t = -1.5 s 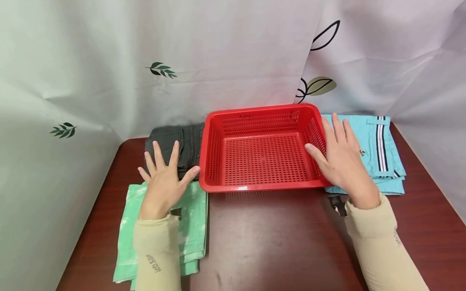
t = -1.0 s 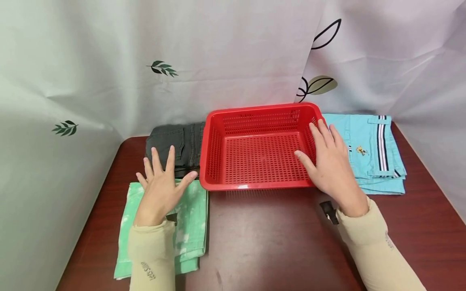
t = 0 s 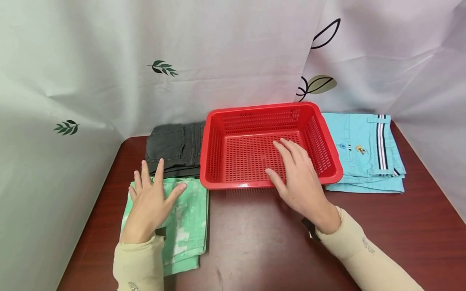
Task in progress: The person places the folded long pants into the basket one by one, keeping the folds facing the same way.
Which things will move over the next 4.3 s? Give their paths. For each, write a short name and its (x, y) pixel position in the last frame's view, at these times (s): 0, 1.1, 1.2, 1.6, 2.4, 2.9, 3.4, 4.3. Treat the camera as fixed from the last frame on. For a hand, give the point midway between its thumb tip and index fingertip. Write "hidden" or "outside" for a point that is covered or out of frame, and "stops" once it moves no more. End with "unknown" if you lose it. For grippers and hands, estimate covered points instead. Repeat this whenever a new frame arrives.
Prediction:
left hand: (166, 172) (149, 188) (148, 189) (140, 192) (130, 201) (126, 210) (128, 212) (127, 216)
right hand: (268, 158) (232, 190) (229, 194) (218, 206) (206, 211) (204, 205) (200, 207) (194, 203)

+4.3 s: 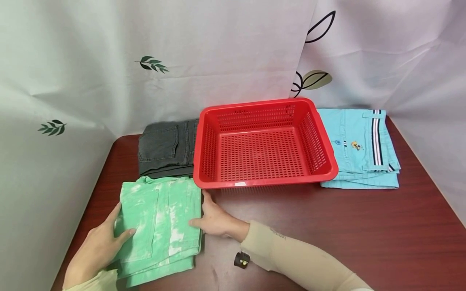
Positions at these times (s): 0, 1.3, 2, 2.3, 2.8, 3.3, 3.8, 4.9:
green tie-dye folded pants: (158, 226) (154, 228) (150, 227) (147, 222) (145, 214) (143, 208) (145, 200) (158, 186)
left hand: (119, 218) (111, 228) (105, 230) (101, 224) (99, 218) (96, 215) (98, 208) (105, 191)
right hand: (188, 204) (180, 220) (179, 217) (175, 214) (175, 209) (176, 203) (180, 196) (194, 178)

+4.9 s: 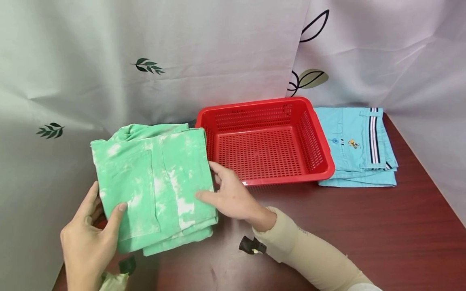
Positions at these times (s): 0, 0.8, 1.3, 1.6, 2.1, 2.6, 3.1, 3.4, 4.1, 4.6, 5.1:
green tie-dye folded pants: (154, 187) (170, 172) (177, 166) (181, 162) (193, 153) (201, 147) (210, 142) (216, 139) (227, 134) (232, 133) (235, 135)
left hand: (102, 192) (117, 177) (124, 170) (128, 165) (144, 159) (155, 154) (165, 147) (171, 145) (185, 140) (192, 138) (196, 138)
right hand: (191, 179) (208, 160) (216, 153) (222, 149) (233, 139) (242, 134) (250, 131) (254, 129) (262, 127) (266, 125) (268, 124)

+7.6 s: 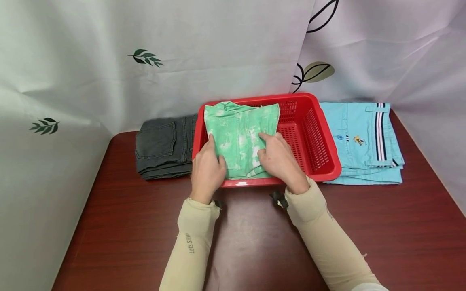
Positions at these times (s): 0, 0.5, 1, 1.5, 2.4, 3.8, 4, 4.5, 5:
left hand: (211, 143) (210, 144) (213, 145) (220, 147) (228, 156) (227, 152) (228, 152) (233, 150) (240, 145)
right hand: (259, 141) (259, 143) (260, 144) (256, 148) (249, 154) (252, 142) (252, 141) (255, 137) (260, 134)

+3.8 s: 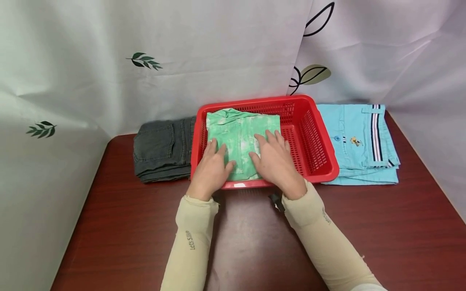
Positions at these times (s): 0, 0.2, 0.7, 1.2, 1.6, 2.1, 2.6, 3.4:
left hand: (226, 154) (227, 154) (232, 152) (239, 147) (247, 148) (260, 151) (276, 156) (309, 175)
right hand: (251, 144) (251, 142) (254, 139) (259, 136) (271, 134) (291, 129) (321, 124) (359, 121)

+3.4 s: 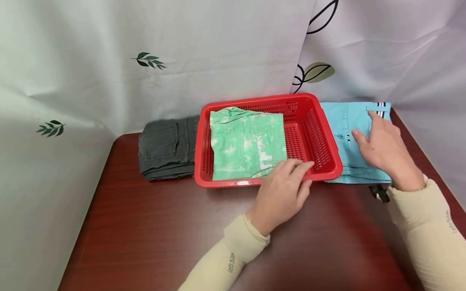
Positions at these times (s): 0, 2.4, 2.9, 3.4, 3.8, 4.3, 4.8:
light blue folded pants: (360, 142) (358, 148) (361, 157) (361, 159) (361, 158) (366, 163) (369, 166)
left hand: (311, 173) (348, 193) (344, 203) (351, 191) (354, 194) (356, 197) (357, 187)

